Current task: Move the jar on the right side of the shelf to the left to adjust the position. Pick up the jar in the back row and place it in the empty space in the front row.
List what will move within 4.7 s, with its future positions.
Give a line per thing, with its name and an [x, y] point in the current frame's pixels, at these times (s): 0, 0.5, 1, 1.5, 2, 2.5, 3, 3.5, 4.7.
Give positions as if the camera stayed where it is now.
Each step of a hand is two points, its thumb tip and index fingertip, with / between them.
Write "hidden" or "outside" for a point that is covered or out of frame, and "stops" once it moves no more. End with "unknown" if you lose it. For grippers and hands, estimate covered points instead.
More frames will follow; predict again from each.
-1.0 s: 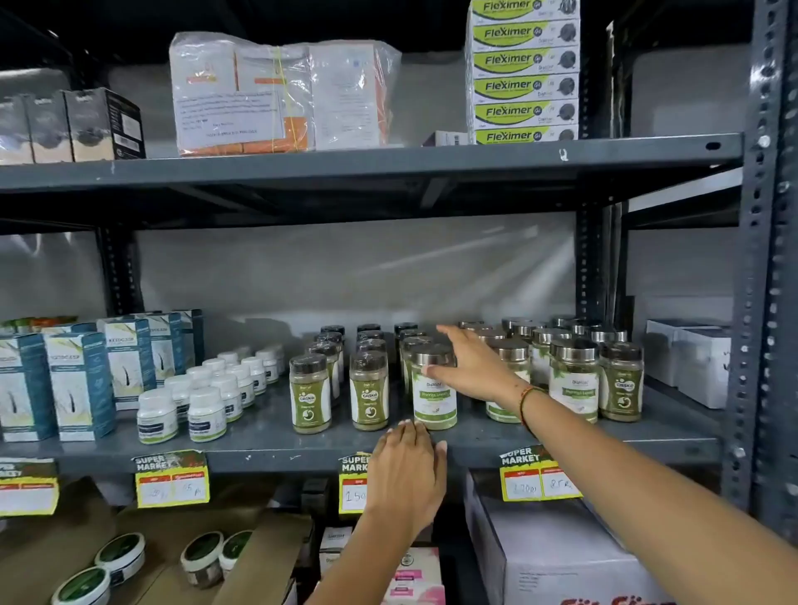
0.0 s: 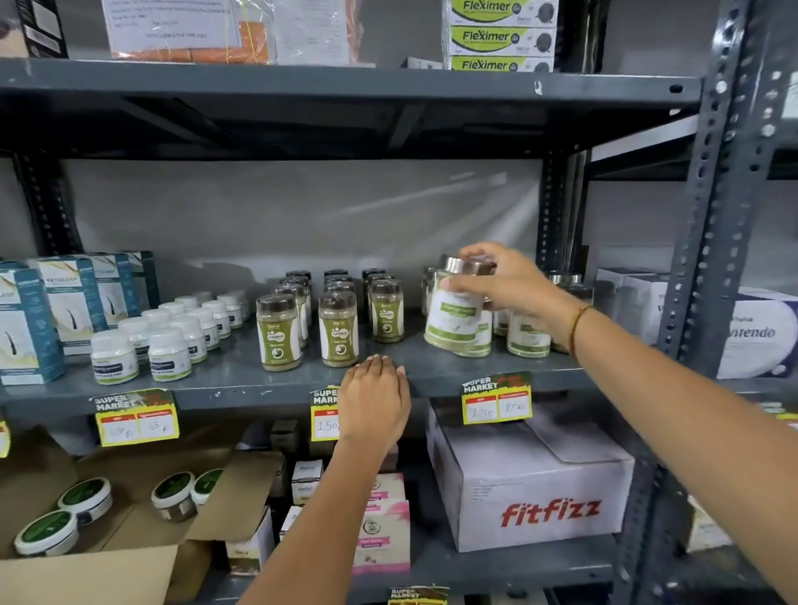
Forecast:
silver-lidded jar with white and green label: [454, 306] [611, 310] [620, 321] stops
dark-lidded jar with olive green label: [571, 318] [571, 318] [571, 318] [571, 318] [571, 319] [570, 298] [521, 219] [403, 305] [398, 323]
right hand: [444, 281]/[456, 250] [586, 287]/[603, 264] [591, 304]/[620, 290] [593, 300]/[626, 276] [561, 311]/[561, 280] [559, 292]/[561, 261] [510, 220]/[511, 181] [394, 301]/[392, 268] [404, 281]/[411, 245]

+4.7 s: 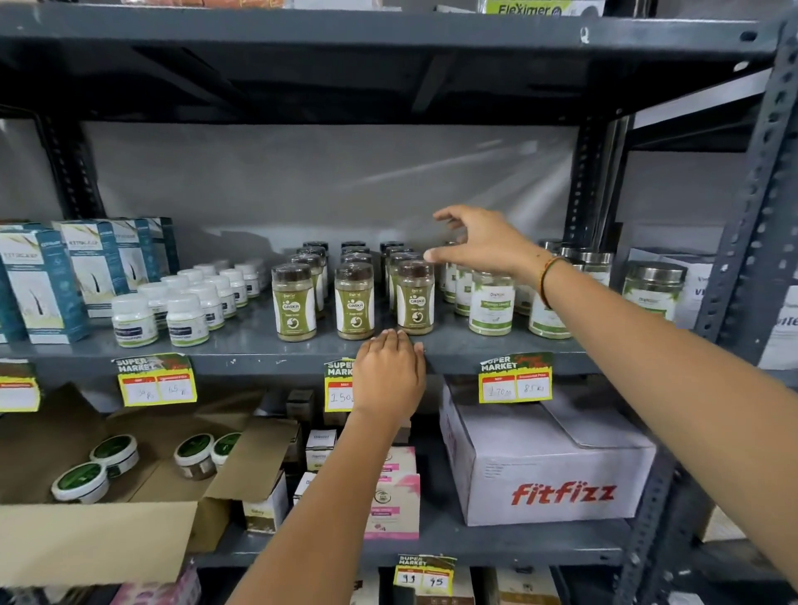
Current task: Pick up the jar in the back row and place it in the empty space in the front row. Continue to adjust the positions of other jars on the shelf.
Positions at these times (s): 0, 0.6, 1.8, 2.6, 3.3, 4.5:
silver-lidded jar with white and green label: [651, 294] [653, 310] [624, 299] stops
left hand: [416, 346]/[399, 335] [416, 348]/[399, 338] [416, 348]/[400, 339] [417, 347]/[400, 337] [420, 342]/[399, 352] [418, 347]/[396, 335]
right hand: [423, 253]/[432, 215] [628, 277]/[647, 265] [590, 253]/[598, 230] [538, 278]/[542, 254] [415, 278]/[415, 242] [402, 285]/[409, 261]

